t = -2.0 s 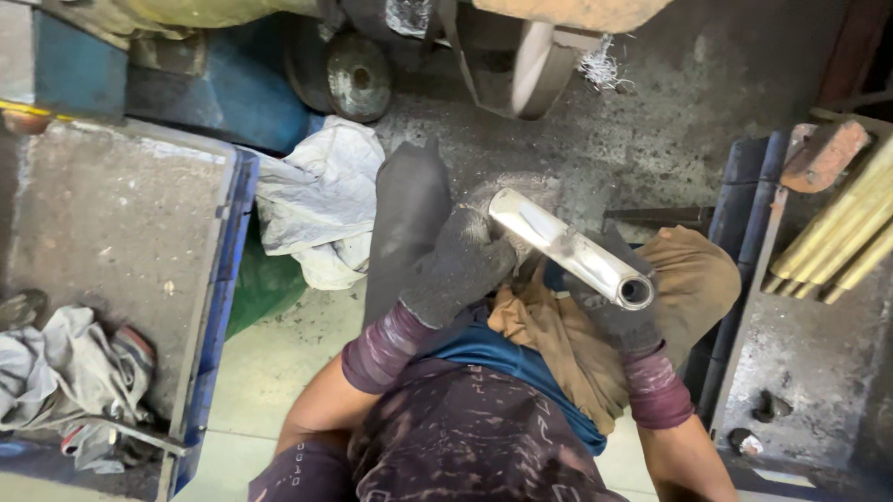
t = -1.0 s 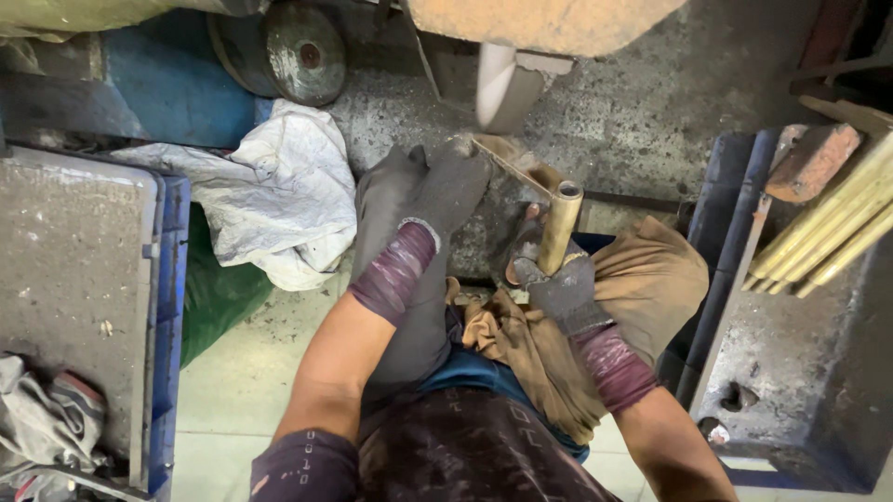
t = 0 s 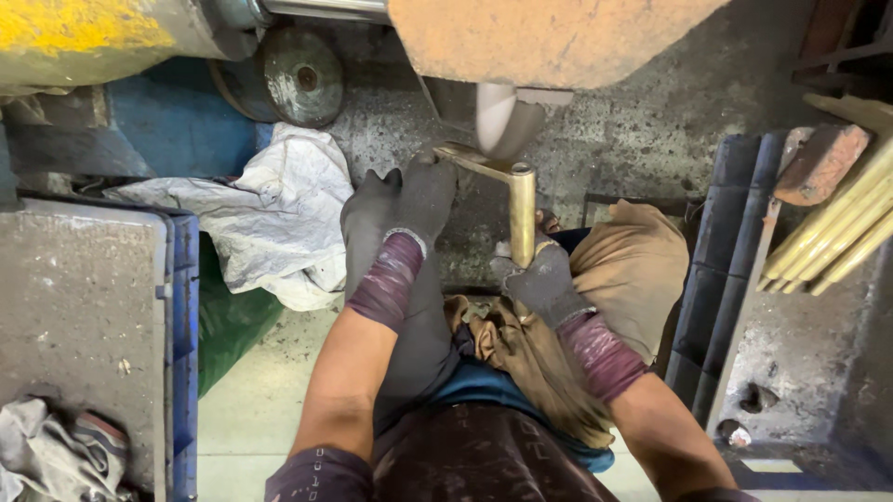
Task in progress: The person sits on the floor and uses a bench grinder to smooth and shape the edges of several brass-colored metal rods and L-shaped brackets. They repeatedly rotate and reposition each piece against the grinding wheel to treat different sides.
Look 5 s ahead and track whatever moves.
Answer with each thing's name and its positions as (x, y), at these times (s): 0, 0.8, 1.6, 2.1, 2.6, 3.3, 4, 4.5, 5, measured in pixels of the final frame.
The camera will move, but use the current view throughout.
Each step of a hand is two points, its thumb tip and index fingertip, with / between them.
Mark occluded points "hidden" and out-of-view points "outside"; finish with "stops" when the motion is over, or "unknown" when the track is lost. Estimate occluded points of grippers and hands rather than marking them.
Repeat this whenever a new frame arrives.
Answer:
brass L-shaped bracket with rod: (522, 188) (561, 204) (523, 179) (579, 211) (554, 199) (538, 178) (541, 358) (481, 245) (460, 177)
left hand: (445, 171)/(449, 164) (480, 158)/(478, 152) (451, 163)/(452, 163) (509, 151)/(497, 149) (479, 153)/(477, 152) (462, 154)/(464, 152) (453, 380)/(461, 345) (409, 289)/(392, 247) (390, 214)/(381, 183)
right hand: (495, 264)/(504, 248) (508, 274)/(513, 256) (487, 258)/(493, 250) (520, 280)/(525, 266) (504, 266)/(507, 254) (496, 256)/(500, 241) (538, 303)/(531, 280) (466, 235)/(458, 217) (443, 197)/(438, 186)

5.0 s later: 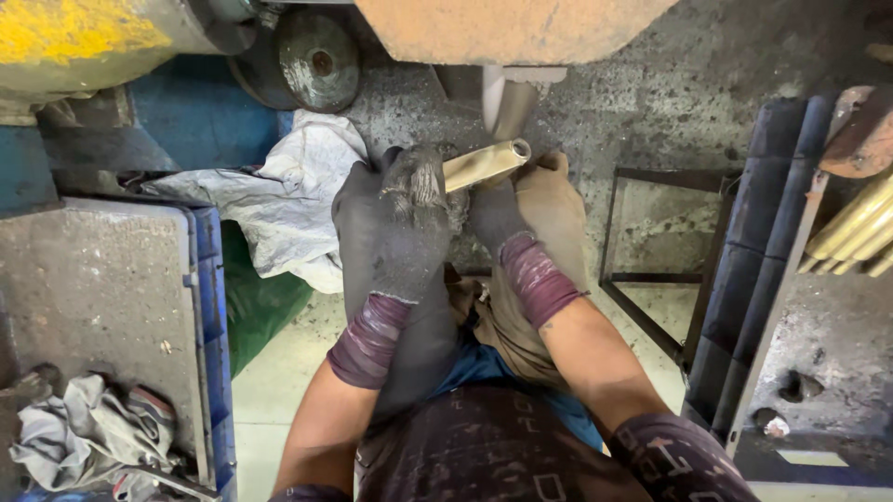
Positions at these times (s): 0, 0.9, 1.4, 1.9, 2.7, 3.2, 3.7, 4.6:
brass L-shaped bracket with rod: (491, 162) (522, 148) (517, 147) (531, 145) (515, 152) (529, 141) (544, 346) (600, 341)
left hand: (417, 204)/(407, 173) (459, 166)/(445, 153) (425, 151)/(425, 116) (442, 160)/(436, 134) (432, 153)/(415, 117) (457, 134)/(435, 132) (469, 312)/(470, 278) (634, 280)/(643, 263)
right hand: (476, 182)/(471, 172) (488, 197)/(489, 193) (479, 198)/(485, 194) (495, 189)/(503, 186) (480, 196)/(490, 193) (494, 188)/(500, 190) (522, 349)/(524, 306) (529, 359)/(540, 369)

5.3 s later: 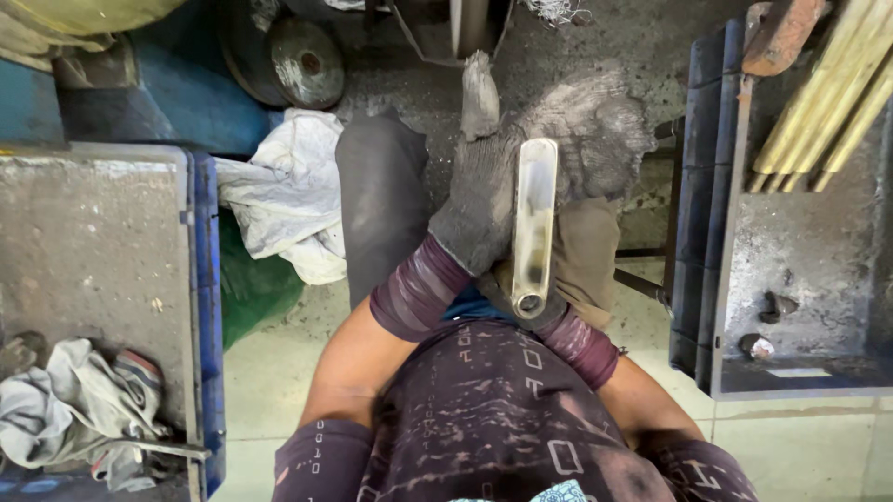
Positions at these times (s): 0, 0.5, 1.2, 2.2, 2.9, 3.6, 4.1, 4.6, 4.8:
brass L-shaped bracket with rod: (533, 240) (530, 243) (370, 193) hidden hidden hidden hidden hidden hidden
reddish-brown polishing compound bar: (781, 35) (781, 35) (781, 35) (781, 35) (781, 35) (781, 35) (774, 54) (479, 132) (447, 124)
left hand: (537, 164)/(541, 149) (531, 182)/(540, 166) (313, 287)/(266, 269) (159, 232)/(146, 201) (585, 265)/(629, 236) (586, 290)/(626, 248) (419, 188)/(431, 163) (414, 144)/(414, 141) (424, 145)/(419, 124)
right hand: (483, 275)/(493, 277) (481, 267)/(488, 258) (364, 259)/(338, 216) (523, 235)/(522, 195) (719, 273)/(773, 237) (649, 268)/(693, 198) (759, 90)/(791, 96) (484, 127)/(471, 144) (449, 115)/(433, 128)

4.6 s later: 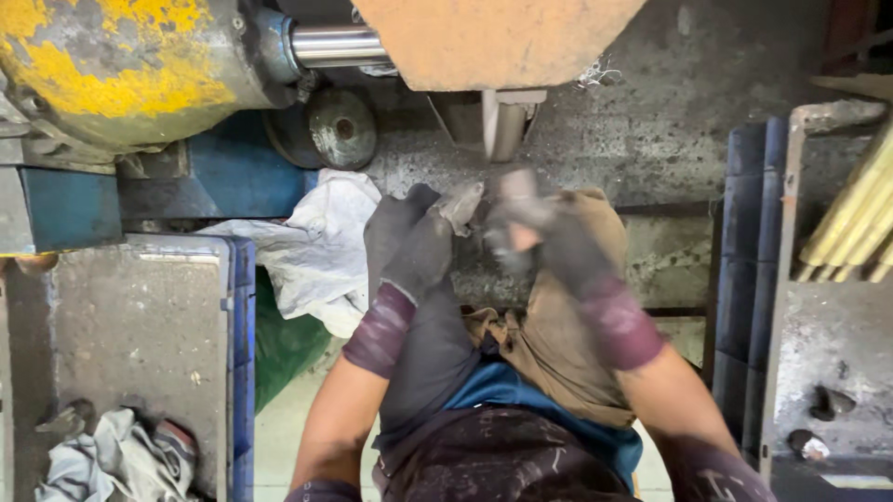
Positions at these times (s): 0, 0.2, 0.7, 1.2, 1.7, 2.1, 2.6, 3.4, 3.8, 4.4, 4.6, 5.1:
reddish-brown polishing compound bar: (520, 209) (487, 193) (503, 190) (522, 194) (890, 146) (870, 119) (847, 112) stops
left hand: (454, 219)/(452, 212) (463, 217)/(457, 193) (487, 209)/(500, 185) (510, 218)/(517, 202) (477, 295)/(486, 266) (559, 283)/(544, 254) (597, 306)/(535, 232) (590, 380)/(594, 339) (547, 378)/(547, 354) (509, 361)/(515, 352) (514, 365)/(527, 348) (458, 360)/(454, 304)
right hand: (527, 209)/(512, 221) (488, 187)/(471, 196) (499, 209)/(492, 208) (528, 190)/(515, 197) (819, 161)/(824, 170) (856, 154)/(867, 162) (683, 302)/(717, 271) (698, 404)/(704, 352) (625, 481)/(633, 456) (626, 459)/(624, 457) (690, 440)/(686, 438) (892, 224)/outside

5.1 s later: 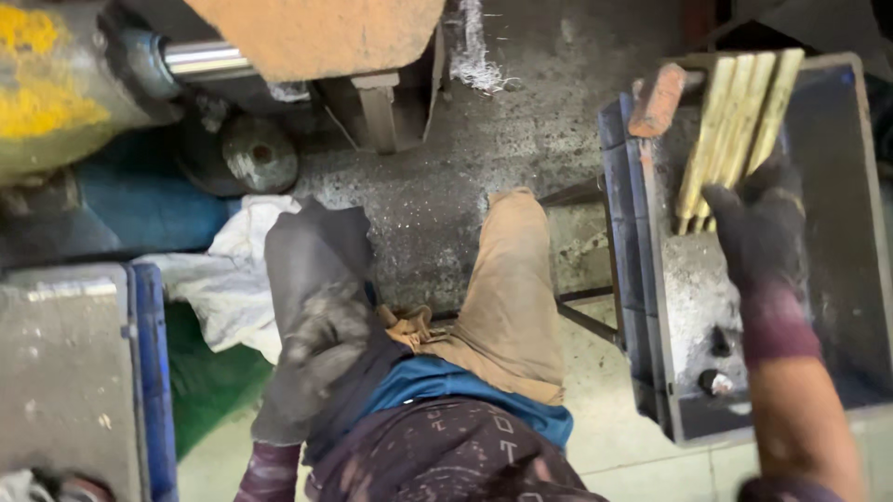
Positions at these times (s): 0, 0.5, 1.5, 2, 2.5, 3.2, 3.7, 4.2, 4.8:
brass L-shaped bracket with threaded rod: (703, 139) (637, 191) (552, 256) (474, 322) (496, 325) (469, 303) (376, 396) (302, 343) (232, 225)
left hand: (364, 349)/(360, 298) (298, 392)/(332, 368) (198, 449)/(234, 400) (394, 359)/(412, 318) (436, 344)/(437, 320) (380, 352)/(403, 307) (378, 394)/(353, 339) (354, 340)/(343, 314) (300, 257)/(301, 232)

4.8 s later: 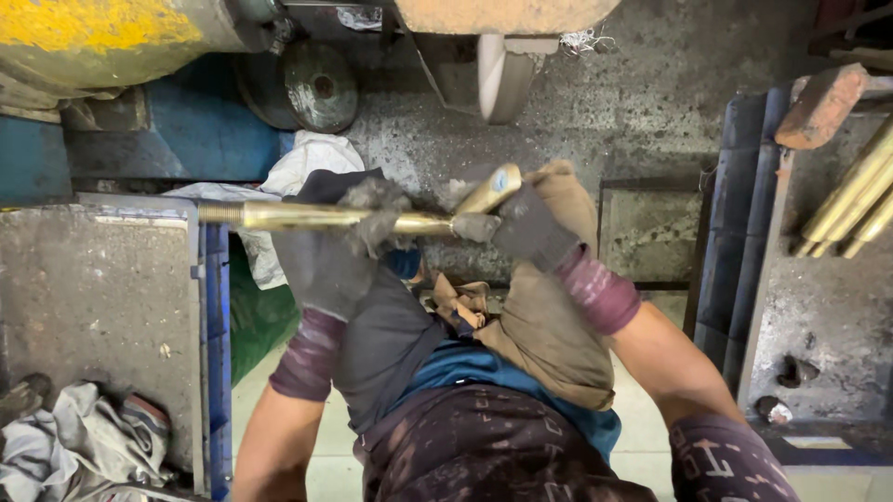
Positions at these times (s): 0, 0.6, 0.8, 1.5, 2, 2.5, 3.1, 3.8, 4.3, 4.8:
brass L-shaped bracket with threaded rod: (398, 222) (386, 185) (384, 182) (388, 194) (369, 158) (371, 160) (376, 160) (418, 366) (387, 235) (399, 195)
left hand: (391, 224)/(394, 197) (387, 179)/(391, 164) (387, 179)/(393, 165) (394, 180)/(402, 184) (377, 151)/(383, 142) (360, 155)/(388, 147) (388, 152)/(395, 142) (431, 340)/(434, 323) (415, 246)/(389, 217) (419, 187)/(407, 171)
right hand: (459, 226)/(459, 210) (444, 179)/(450, 160) (445, 172)/(448, 169) (448, 171)/(445, 174) (436, 157)/(442, 148) (434, 160)/(435, 161) (447, 158)/(438, 175) (528, 235)/(517, 213) (506, 150)/(477, 142) (497, 152)/(472, 150)

